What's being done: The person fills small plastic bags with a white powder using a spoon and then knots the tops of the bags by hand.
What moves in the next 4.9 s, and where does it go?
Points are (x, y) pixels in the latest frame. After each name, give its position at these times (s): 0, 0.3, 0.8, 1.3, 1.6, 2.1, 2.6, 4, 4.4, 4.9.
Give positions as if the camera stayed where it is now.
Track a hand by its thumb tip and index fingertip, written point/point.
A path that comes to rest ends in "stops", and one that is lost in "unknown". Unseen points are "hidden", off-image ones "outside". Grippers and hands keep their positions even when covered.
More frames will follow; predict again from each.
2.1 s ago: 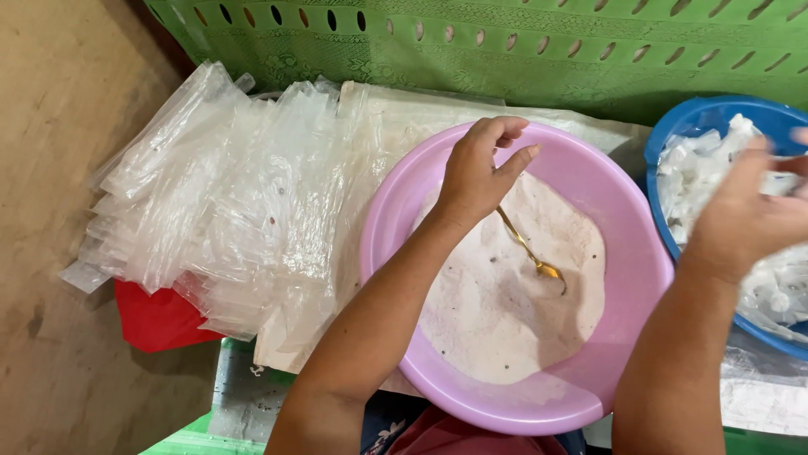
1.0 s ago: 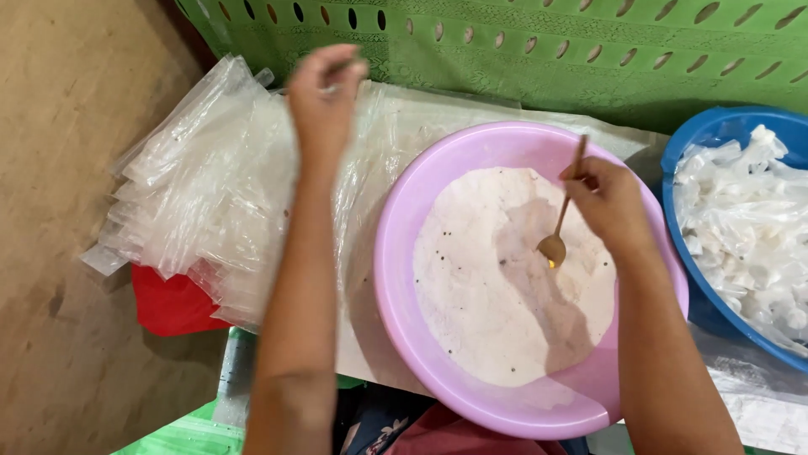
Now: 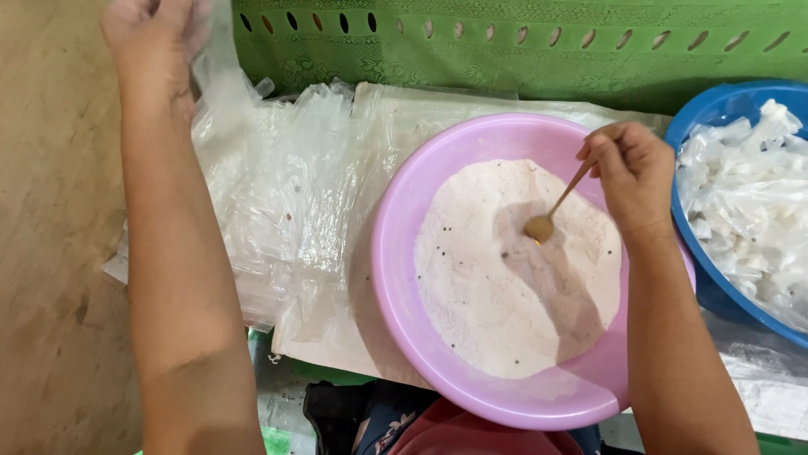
long gold spoon: (567, 193) (583, 173) (537, 166) (671, 116) (698, 85) (691, 71) (679, 69) (592, 182) (653, 145) (648, 54)
small clear plastic bag: (217, 57) (417, 42) (484, 145) (505, 160) (507, 166) (492, 160) (515, 151) (508, 157) stops
left hand: outside (404, 3)/outside (490, 147)/(486, 121) (501, 162)/(510, 136) (512, 169)/(515, 122) (499, 152)/(496, 138) (525, 166)/(519, 119) (522, 158)/(514, 96) (523, 162)/(517, 98) (523, 156)/(513, 88)
right hand: (596, 136)/(589, 148) (662, 120)/(644, 123) (589, 135)/(575, 140) (791, 88)/(772, 89) outside outside outside (646, 145)/(633, 147) (741, 105)/(723, 104) outside

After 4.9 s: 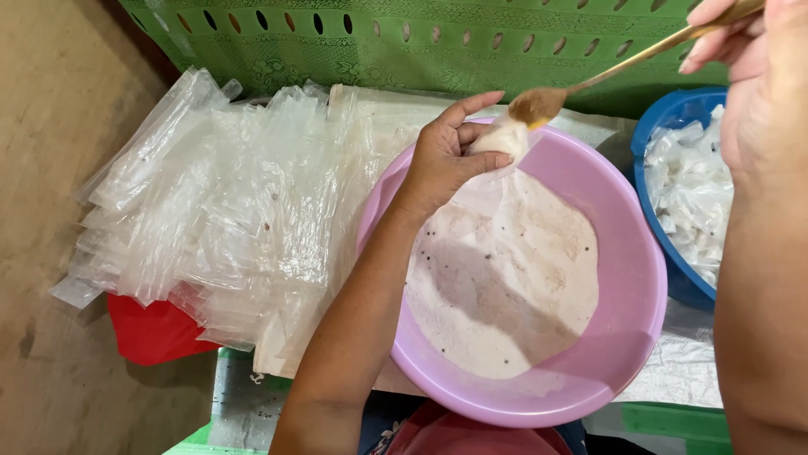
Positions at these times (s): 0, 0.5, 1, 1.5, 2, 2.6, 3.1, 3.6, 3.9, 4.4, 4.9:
long gold spoon: (625, 63) (521, 246) stops
small clear plastic bag: (495, 162) (489, 161) (521, 129) (563, 114) (540, 143) (580, 96) (568, 135) (554, 157) (563, 103) (529, 162) (520, 196)
left hand: (511, 162)/(499, 95) (510, 154)/(498, 92) (511, 157)/(493, 92) (496, 135)/(495, 114) (511, 163)/(505, 117) (522, 155)/(528, 173) (527, 195)/(514, 189) (518, 180)/(504, 197) (523, 177)/(524, 191) (486, 187)/(476, 189) (521, 183)/(522, 170)
right hand: outside/(718, 12) (560, 152)/(557, 148) (583, 83)/(576, 94) (637, 70)/(631, 72) (607, 108)/(600, 115) (699, 38)/(701, 38) (522, 128)/(496, 139) (651, 103)/(606, 124) (510, 141)/(488, 142) (584, 113)/(567, 137) (506, 171)/(502, 186)

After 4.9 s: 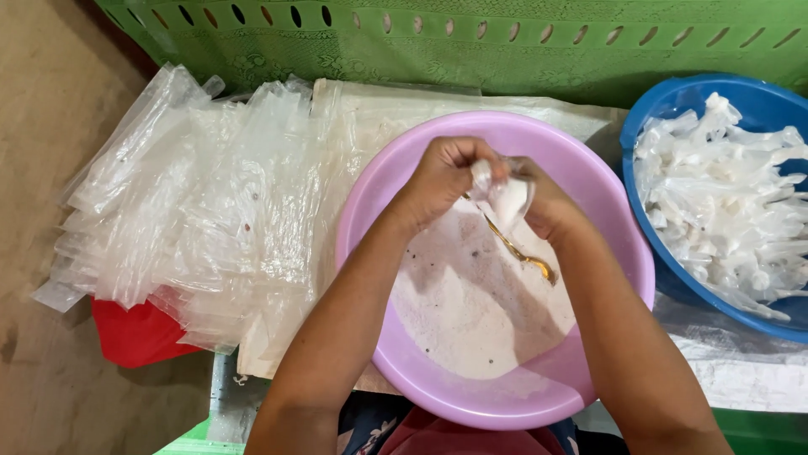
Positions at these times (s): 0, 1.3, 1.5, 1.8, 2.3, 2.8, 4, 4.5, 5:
long gold spoon: (509, 244) (509, 244) (509, 244) (509, 244) (509, 244) (509, 244) (511, 245) (533, 240) (557, 234)
small clear plastic bag: (501, 192) (488, 155) (468, 144) (470, 156) (496, 155) (504, 155) hidden hidden hidden
left hand: (500, 180)/(500, 166) (479, 150)/(495, 138) (469, 142)/(475, 132) (477, 149)/(481, 144) (497, 147)/(498, 157) (506, 173)/(501, 140) (496, 178)/(486, 141) (492, 183)/(486, 143) (331, 71)/(328, 56)
right hand: (489, 166)/(485, 182) (529, 128)/(527, 100) (478, 167)/(501, 103) (487, 167)/(500, 107) (507, 152)/(525, 99) (513, 150)/(539, 91) (531, 243)/(525, 232) (490, 225)/(491, 209) (580, 225)/(563, 223)

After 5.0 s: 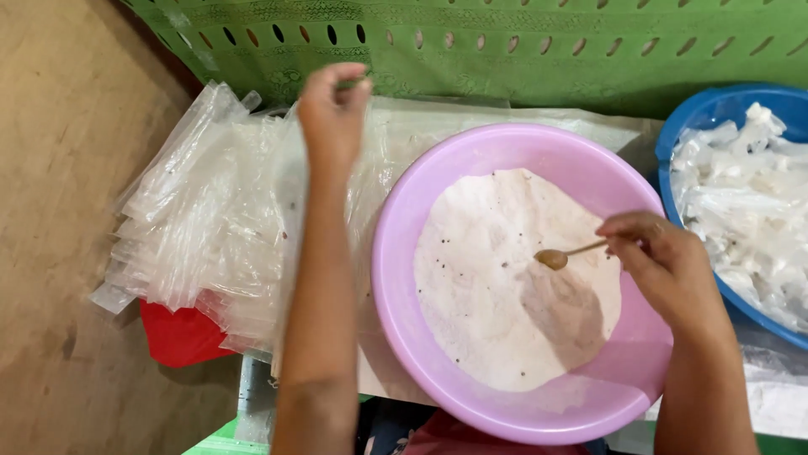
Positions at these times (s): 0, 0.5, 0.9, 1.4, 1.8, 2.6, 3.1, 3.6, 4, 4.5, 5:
long gold spoon: (591, 246) (601, 247) (604, 249) (599, 221) (546, 212) (742, 93) (716, 120) (721, 117) (728, 121) (746, 117) (739, 119)
small clear plastic bag: hidden hidden (294, 76) (491, 176) (494, 193) (525, 228) (524, 236) (533, 233) (543, 230) (550, 223) (549, 225)
left hand: (368, 87)/(366, 73) (307, 131)/(298, 130) (276, 61)/(279, 58) (494, 174)/(499, 151) (498, 200)/(493, 154) (543, 197)/(538, 158) (545, 224)/(538, 163) (550, 246)/(548, 167) (550, 246)/(557, 172) (553, 241)/(555, 165) (557, 248)/(557, 165)
right hand: (617, 239)/(598, 236) (620, 243)/(604, 243) (640, 231)/(618, 241) (657, 185)/(647, 178) (585, 182)/(576, 177) outside outside outside outside outside outside

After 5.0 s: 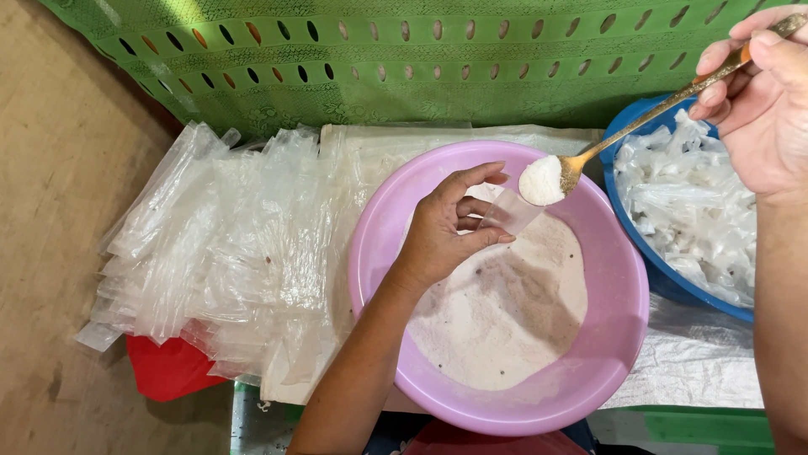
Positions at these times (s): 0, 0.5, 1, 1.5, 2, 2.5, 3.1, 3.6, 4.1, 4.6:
long gold spoon: (648, 118) (647, 113) (635, 110) (630, 113) (626, 119) (621, 110) (614, 101) (581, 121) (570, 136) (520, 198)
small clear plastic bag: (501, 221) (501, 222) (500, 220) (499, 221) (503, 222) (501, 216) (494, 205) (485, 209) (477, 207) (468, 192)
left hand: (511, 241)/(501, 168) (512, 241)/(502, 168) (512, 238)/(492, 155) (512, 239)/(489, 154) (511, 239)/(492, 157) (507, 229)/(498, 161) (498, 216)/(484, 155) (501, 214)/(474, 148) (488, 211)/(486, 201) (482, 210)/(462, 194)
right hand: (758, 38)/(741, 33) (763, 31)/(743, 24) (749, 28)/(727, 25) (739, 31)/(720, 28) (723, 36)/(702, 30) (729, 13)/(695, 26) outside/(685, 20) (683, 40)/(647, 49) (658, 73)/(628, 83) (551, 157)/(542, 162)

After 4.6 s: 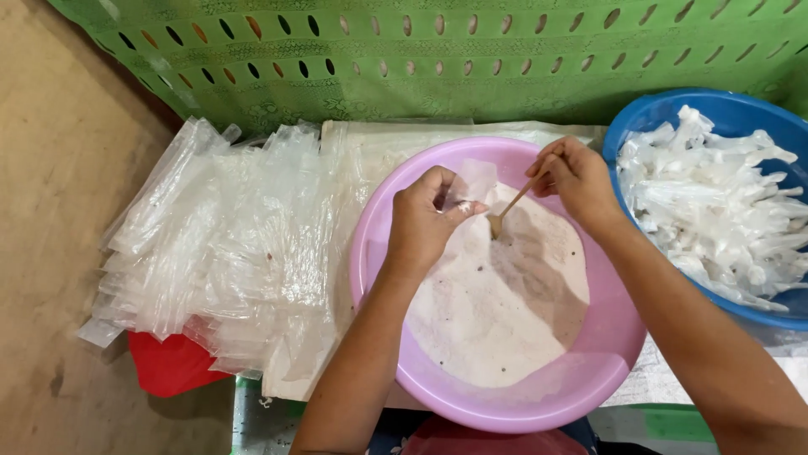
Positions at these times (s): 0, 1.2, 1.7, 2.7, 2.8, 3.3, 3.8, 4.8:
long gold spoon: (520, 196) (571, 165) (603, 143) (511, 263) stops
small clear plastic bag: (468, 190) (466, 190) (471, 193) (473, 211) (480, 207) (513, 174) (509, 150) (529, 173)
left hand: (482, 208)/(463, 192) (489, 204)/(467, 183) (492, 209)/(472, 189) (500, 210)/(482, 186) (502, 211)/(484, 183) (472, 229)/(457, 195) (495, 184)/(501, 205) (496, 200)/(485, 214)
right hand: (552, 155)/(543, 160) (621, 118)/(598, 122) (670, 101)/(655, 98) (507, 191)/(501, 177) (511, 168)/(509, 169) (544, 122)/(532, 117) (548, 93)/(534, 89) (578, 102)/(560, 144)

